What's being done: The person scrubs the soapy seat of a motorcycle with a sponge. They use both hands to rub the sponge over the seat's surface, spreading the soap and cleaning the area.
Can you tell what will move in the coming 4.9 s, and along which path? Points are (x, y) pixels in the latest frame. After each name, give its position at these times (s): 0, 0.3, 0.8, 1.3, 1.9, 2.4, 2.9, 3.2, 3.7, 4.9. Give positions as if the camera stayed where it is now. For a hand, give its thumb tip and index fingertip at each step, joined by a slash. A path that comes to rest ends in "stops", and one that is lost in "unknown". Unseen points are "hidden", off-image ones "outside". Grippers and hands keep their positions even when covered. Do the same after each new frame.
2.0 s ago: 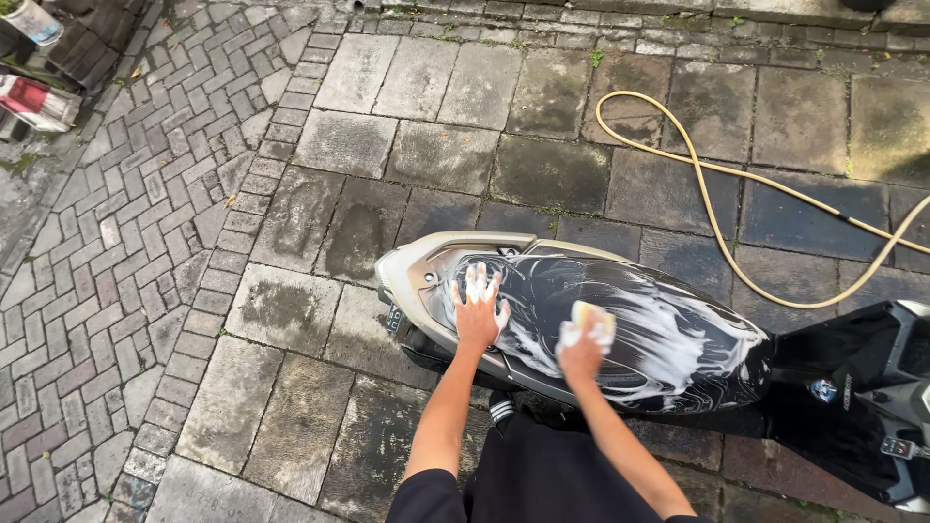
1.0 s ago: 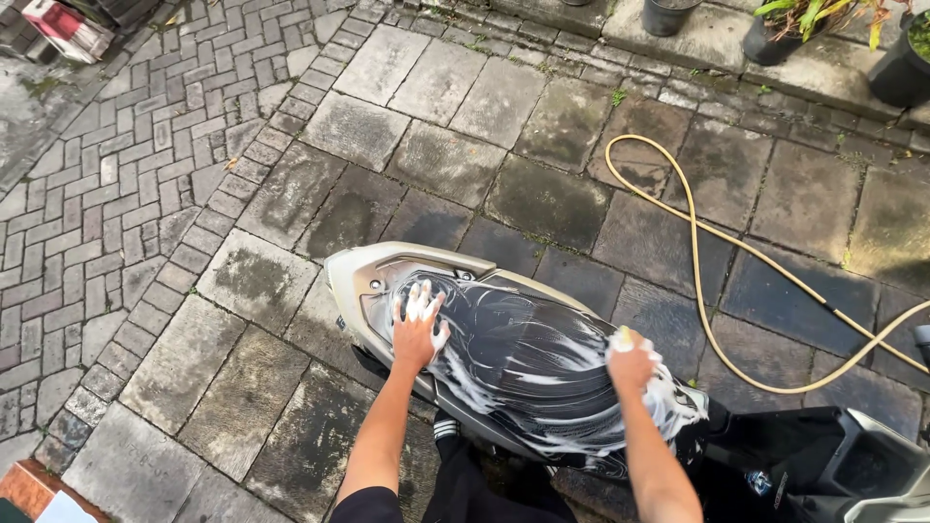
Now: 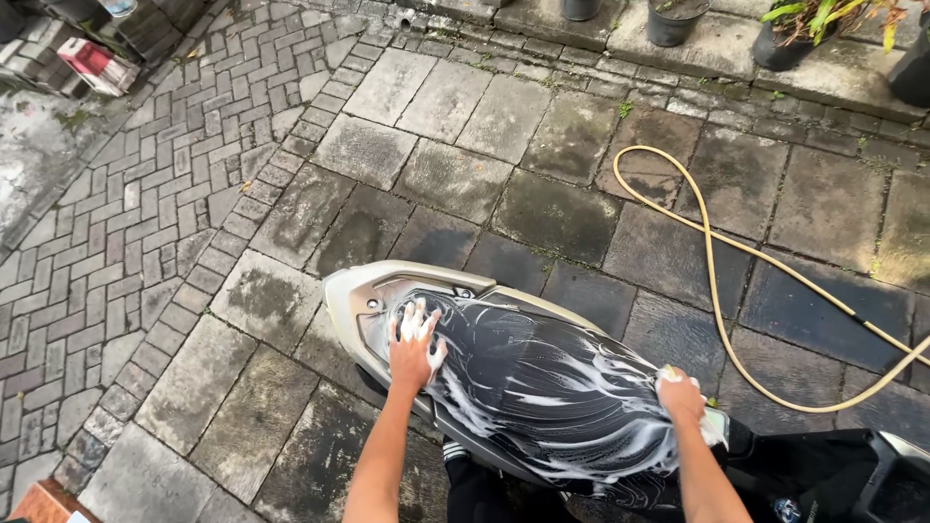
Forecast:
yellow sponge: (670, 378) (618, 351) (638, 413) (478, 346) (454, 352) (433, 316) (461, 371) (457, 350) (492, 377) (416, 345)
left hand: (442, 341)/(437, 307) (442, 343)/(440, 312) (439, 339)/(435, 309) (447, 347)/(431, 316) (458, 368)/(461, 336) (435, 326)/(450, 319) (469, 362)/(472, 361) (474, 377)/(477, 349) (477, 389)/(488, 376) (444, 381)/(447, 378)
right hand: (661, 373)/(672, 366) (606, 363)/(627, 338) (622, 423)/(641, 396) (457, 353)/(480, 324) (460, 361)/(455, 332) (466, 366)/(457, 336) (463, 363)/(462, 339) (462, 369)/(470, 349) (475, 372)/(491, 357) (420, 352)/(429, 338)

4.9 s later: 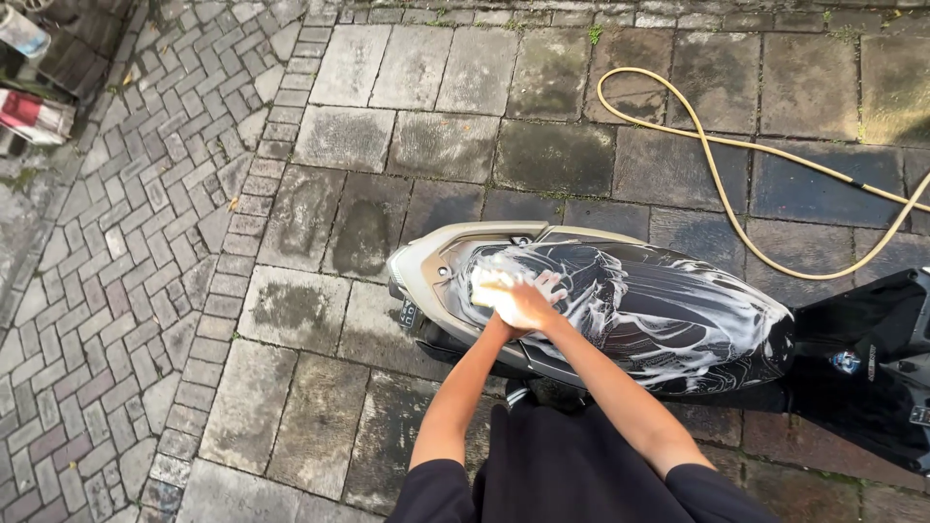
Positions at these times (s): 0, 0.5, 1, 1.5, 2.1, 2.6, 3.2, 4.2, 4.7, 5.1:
yellow sponge: (496, 288) (570, 275) (605, 290) (620, 282) (595, 269) (510, 275) (552, 255) (580, 296) (711, 306) (652, 260)
left hand: (531, 314)/(530, 312) (534, 309)/(542, 285) (548, 283)/(540, 251) (513, 254)/(507, 228) (533, 275)/(511, 244) (484, 282)/(506, 250) (502, 265)/(479, 234) (495, 252)/(480, 231) stops
right hand: (502, 293)/(505, 279) (566, 292)/(568, 269) (593, 304)/(604, 283) (608, 297)/(621, 276) (585, 288)/(599, 256) (496, 294)/(500, 276) (539, 274)/(556, 250) (571, 308)/(578, 292) (696, 319)/(705, 300) (642, 272)/(648, 253)

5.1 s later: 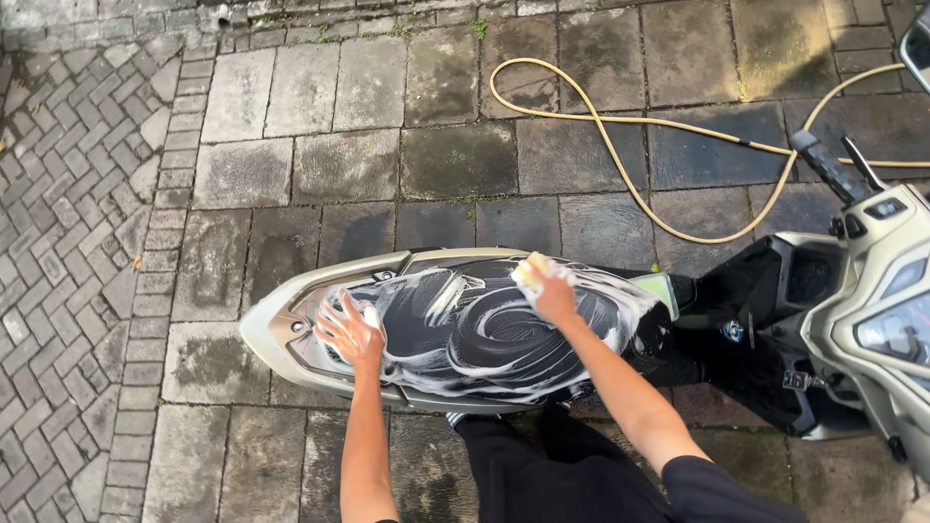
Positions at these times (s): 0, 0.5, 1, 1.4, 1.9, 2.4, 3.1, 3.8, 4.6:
yellow sponge: (535, 272) (641, 278) (605, 262) (507, 258) (589, 285) (471, 331) (428, 368) (562, 391) (572, 373)
left hand: (362, 302)/(342, 290) (363, 300)/(343, 288) (364, 300)/(343, 288) (359, 299)/(337, 289) (372, 301)/(345, 290) (385, 317)/(361, 295) (389, 332)/(373, 309) (432, 333)/(420, 305) (453, 325)/(436, 298)
right hand: (527, 286)/(531, 264) (638, 279)/(639, 270) (603, 264)/(601, 259) (496, 266)/(503, 249) (570, 291)/(580, 269) (456, 341)/(463, 317) (421, 382)/(414, 357) (554, 378)/(585, 383) (551, 363)/(579, 366)

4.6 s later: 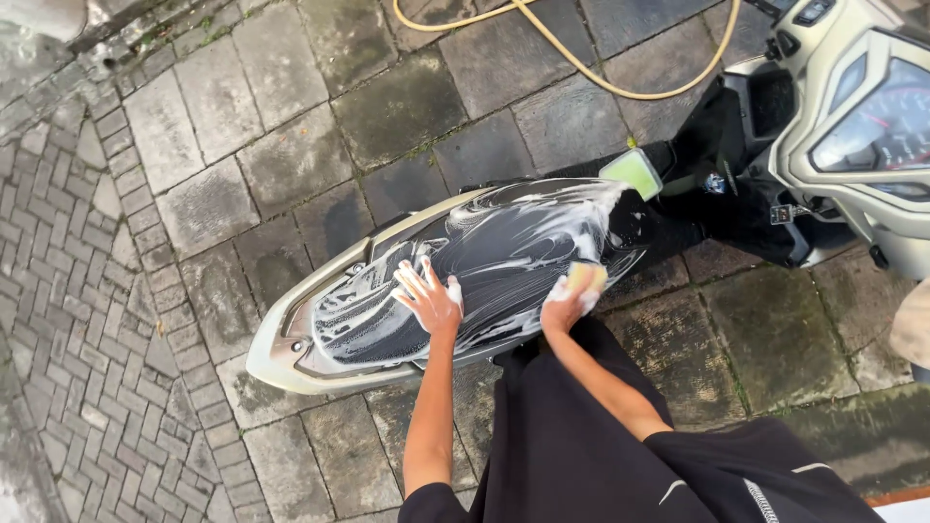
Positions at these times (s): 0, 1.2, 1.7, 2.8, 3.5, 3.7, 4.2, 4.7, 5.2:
yellow sponge: (584, 279) (413, 263) (489, 258) (415, 291) (459, 268) (398, 300) (506, 266) (378, 295) (520, 259)
left hand: (450, 280)/(422, 260) (383, 315)/(355, 302) (368, 330)/(348, 315) (339, 340)/(317, 330) (335, 343)/(314, 332) (331, 346)/(309, 336) (338, 343)/(314, 333) (338, 334)/(313, 320) (323, 337)/(306, 325)
right hand: (561, 278)/(588, 270) (413, 282)/(413, 256) (480, 277)/(480, 253) (410, 305)/(423, 277) (455, 287)/(453, 255) (394, 317)/(402, 294) (492, 283)/(500, 256) (382, 314)/(381, 296) (510, 273)/(516, 247)

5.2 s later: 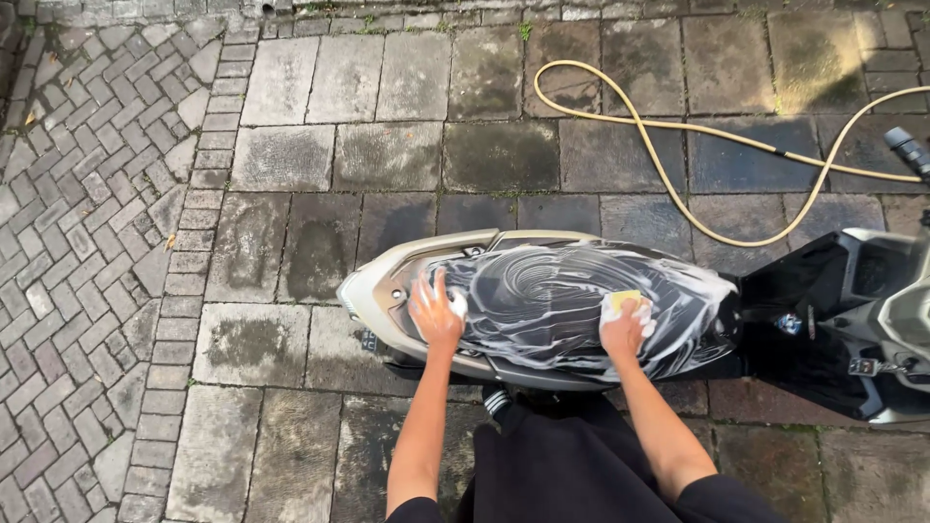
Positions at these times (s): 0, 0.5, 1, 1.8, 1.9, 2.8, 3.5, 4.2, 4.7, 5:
yellow sponge: (625, 305) (564, 306) (643, 279) (635, 289) (596, 284) (539, 292) (654, 283) (682, 253) (588, 267) (509, 153)
left hand: (451, 284)/(442, 266) (457, 282)/(438, 266) (479, 296)/(458, 276) (471, 303)/(458, 275) (469, 304)/(455, 274) (458, 296)/(448, 276) (457, 278)/(452, 262) (456, 282)/(448, 266) (459, 278)/(453, 267) (451, 277)/(445, 263)
right hand: (610, 314)/(624, 293) (555, 319)/(565, 306) (634, 294)/(639, 277) (618, 301)/(632, 281) (583, 296)/(599, 275) (521, 301)/(546, 287) (637, 296)/(646, 274) (677, 255)/(680, 244) (576, 277)/(584, 254) (499, 188)/(489, 157)

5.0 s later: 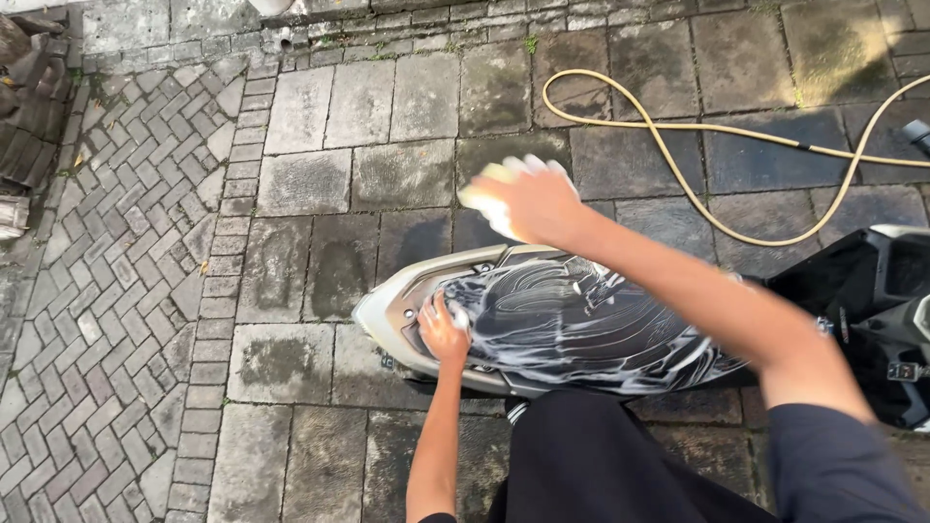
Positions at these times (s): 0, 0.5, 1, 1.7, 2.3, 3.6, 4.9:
yellow sponge: (494, 192) (284, 418) (374, 252) (548, 230) (623, 235) (507, 300) (647, 301)
left hand: (450, 304)/(443, 292) (447, 305)/(430, 285) (445, 323)/(419, 303) (448, 322)/(434, 302) (535, 330)/(528, 303) (454, 325)/(444, 298) (618, 337)/(618, 306)
right hand: (485, 224)/(475, 196) (332, 414)/(283, 389) (366, 313)/(375, 278) (502, 258)/(524, 206) (631, 250)/(613, 219) (496, 304)/(496, 285) (644, 323)/(640, 300)

